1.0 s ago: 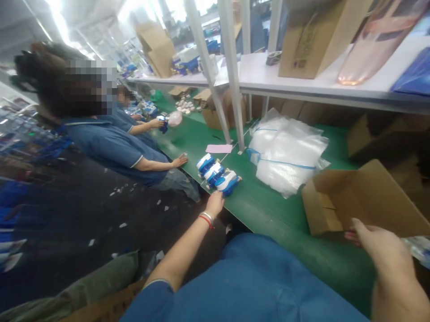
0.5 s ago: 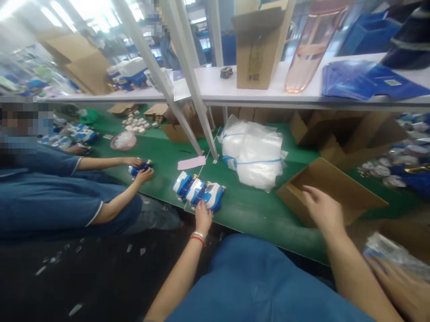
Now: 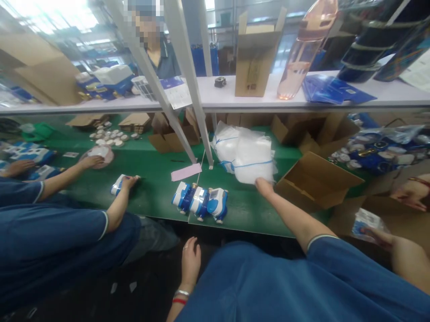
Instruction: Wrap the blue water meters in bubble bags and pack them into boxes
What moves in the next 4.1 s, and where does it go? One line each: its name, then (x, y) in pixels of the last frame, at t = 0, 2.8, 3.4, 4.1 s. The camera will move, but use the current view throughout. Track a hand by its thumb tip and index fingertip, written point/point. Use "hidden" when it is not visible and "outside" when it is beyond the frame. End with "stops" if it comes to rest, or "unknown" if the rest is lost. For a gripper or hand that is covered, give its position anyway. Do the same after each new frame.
blue and white water meter: (217, 203) hidden (245, 207) (247, 208)
clear bubble bag: (255, 161) (165, 280) (175, 265) (177, 262)
left hand: (197, 246)/(198, 239) (138, 282)/(139, 285) (164, 254)/(163, 257) (167, 254)/(166, 258)

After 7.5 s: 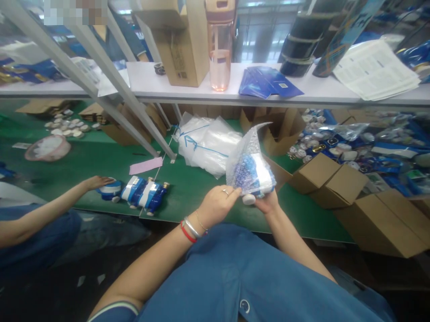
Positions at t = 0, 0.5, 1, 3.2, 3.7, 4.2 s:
blue and white water meter: (155, 197) (155, 197) (155, 197) (160, 193) (169, 198) (195, 196)
blue and white water meter: (136, 191) (136, 191) (136, 191) (136, 191) (135, 189) (166, 192)
clear bubble bag: (247, 163) (263, 168) (268, 174) hidden hidden hidden
left hand: (238, 200)/(243, 193) (261, 209)/(260, 211) (268, 208)/(275, 207) (152, 199)/(150, 194) (126, 186)/(129, 186) (158, 193)/(155, 184)

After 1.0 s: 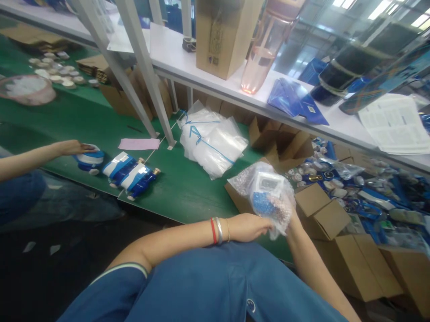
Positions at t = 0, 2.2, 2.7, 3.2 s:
blue and white water meter: (139, 181) (127, 172) (137, 174) (172, 182)
blue and white water meter: (120, 169) (120, 169) (119, 165) (153, 178)
left hand: (265, 232)/(271, 232) (137, 183)/(137, 178) (111, 161)/(114, 161) (146, 178)/(146, 168)

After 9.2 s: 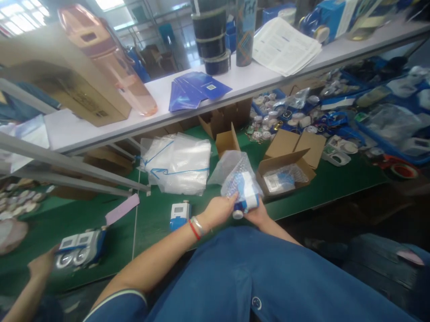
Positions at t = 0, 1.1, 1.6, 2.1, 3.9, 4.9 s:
blue and white water meter: (243, 192) (228, 158) (221, 186) (215, 198) (222, 196) hidden
clear bubble bag: (235, 177) (231, 157) (223, 185) (218, 195) (222, 195) hidden
small cardboard box: (228, 143) (235, 154) (225, 182) (217, 192) (221, 193) (220, 199)
left hand: (234, 206)/(238, 193) (220, 140)/(221, 140) (204, 194)/(206, 194) (229, 197)/(225, 186) (221, 206)/(231, 201) unknown
right hand: (252, 193)/(244, 192) (226, 151)/(226, 154) (222, 177)/(223, 175) (235, 187)/(236, 183) unknown

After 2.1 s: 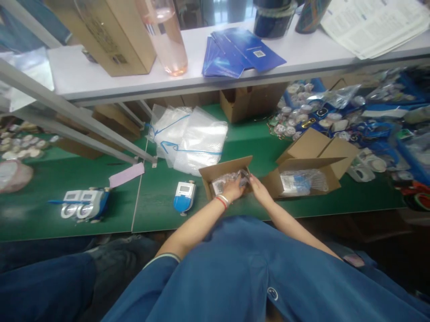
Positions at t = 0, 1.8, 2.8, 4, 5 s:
small cardboard box: (227, 180) (231, 181) (229, 188) (249, 190) (286, 188)
left hand: (241, 188)/(239, 176) (230, 195)/(242, 192) unknown

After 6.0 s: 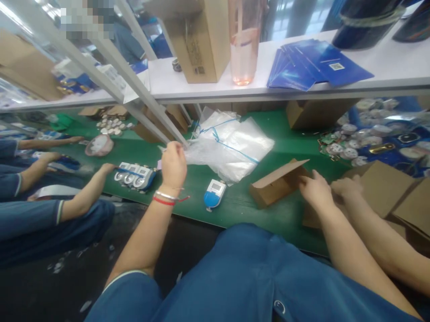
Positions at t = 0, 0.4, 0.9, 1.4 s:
clear bubble bag: (200, 152) (184, 197) (150, 235) (147, 231)
left hand: (180, 151)/(179, 146) (189, 222)/(192, 221) (132, 225)/(135, 224) (132, 220)/(136, 219)
right hand: (301, 181)/(301, 177) (187, 231)/(191, 223) (198, 212)/(201, 199) (207, 190)/(210, 190)

